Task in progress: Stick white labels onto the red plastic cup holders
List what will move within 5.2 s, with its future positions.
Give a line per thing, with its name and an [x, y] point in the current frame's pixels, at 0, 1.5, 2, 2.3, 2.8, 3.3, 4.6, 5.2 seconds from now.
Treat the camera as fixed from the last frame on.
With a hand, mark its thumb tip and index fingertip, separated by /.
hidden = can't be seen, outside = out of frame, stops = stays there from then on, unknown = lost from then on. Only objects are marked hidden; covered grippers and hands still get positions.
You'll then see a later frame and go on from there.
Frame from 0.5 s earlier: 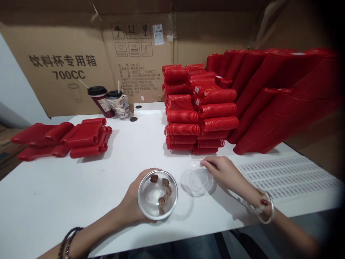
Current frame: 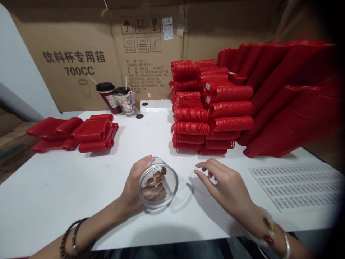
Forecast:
clear plastic snack jar with green label: [157, 185] [163, 188] [162, 181] [162, 180] [163, 182] [164, 183] [157, 169] [157, 174]
clear round plastic lid: [201, 183] [201, 183] [201, 183] [201, 183] [202, 180] [201, 186] [157, 169] [158, 185]
left hand: [162, 188]/[152, 163] [166, 192]/[165, 169] [164, 187]/[157, 160] [165, 188]/[157, 159] [164, 188]/[158, 162] [165, 194]/[162, 163] [158, 190]/[156, 156] [151, 187]/[154, 158]
right hand: [198, 171]/[198, 169] [168, 183]/[164, 185] unknown

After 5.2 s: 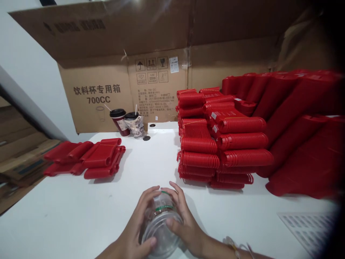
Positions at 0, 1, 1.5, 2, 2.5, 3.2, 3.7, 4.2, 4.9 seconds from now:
clear plastic snack jar with green label: [161, 218] [163, 215] [156, 209] [156, 209] [161, 207] [155, 209] [158, 217] [162, 220] [157, 208]
clear round plastic lid: [162, 234] [162, 236] [156, 229] [154, 223] [160, 211] [157, 212] [166, 227] [170, 233] [192, 217]
left hand: [153, 239]/[159, 194] [158, 249]/[158, 183] [148, 229]/[151, 184] [142, 210]/[155, 187] [154, 240]/[157, 182] [159, 222]/[154, 184] [158, 222]/[163, 197] [159, 235]/[168, 199] [158, 221]/[154, 185]
right hand: [169, 221]/[171, 185] [157, 244]/[166, 191] [163, 234]/[167, 185] [158, 253]/[169, 187] [167, 231]/[168, 193] [166, 218]/[163, 196] [166, 216]/[162, 216] [173, 215]/[170, 219] [202, 227]/[193, 220]

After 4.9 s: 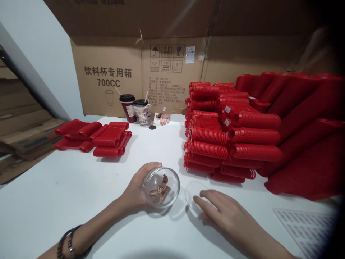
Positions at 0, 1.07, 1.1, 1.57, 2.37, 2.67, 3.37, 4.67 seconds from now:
clear plastic snack jar with green label: [161, 187] [143, 172] [139, 170] [123, 164] [122, 163] [129, 164] [162, 145] [159, 120]
clear round plastic lid: [196, 197] [187, 202] [187, 202] hidden hidden [198, 194] [214, 194] [160, 102]
brown dried fruit piece: hidden [144, 172] [142, 162] [157, 121] hidden hidden hidden hidden
left hand: [161, 199]/[160, 167] [142, 189]/[144, 160] [140, 186]/[141, 159] [122, 167]/[124, 154] [125, 169]/[126, 154] [135, 171]/[133, 154] [163, 162]/[164, 126] [157, 139]/[157, 106]
right hand: [204, 207]/[195, 201] [148, 172]/[146, 173] [145, 164]/[141, 164] [154, 114]/[153, 118] [159, 139]/[146, 140] [200, 179]/[193, 175] [206, 191]/[200, 196] [171, 98]/[172, 101]

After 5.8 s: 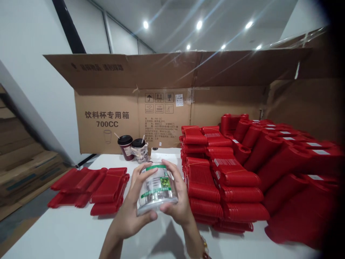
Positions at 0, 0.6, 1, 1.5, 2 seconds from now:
clear plastic snack jar with green label: [156, 188] [153, 192] [143, 182] [147, 186] [151, 181]
clear round plastic lid: [157, 206] [154, 210] [137, 188] [145, 191] [150, 187]
left hand: [156, 220]/[154, 171] [149, 220]/[146, 169] [118, 178]/[142, 167] [132, 172]/[142, 163] [128, 181]/[140, 163]
right hand: [161, 212]/[164, 162] [159, 214]/[164, 164] [137, 197]/[160, 162] [148, 187]/[162, 164] [163, 180]/[167, 164]

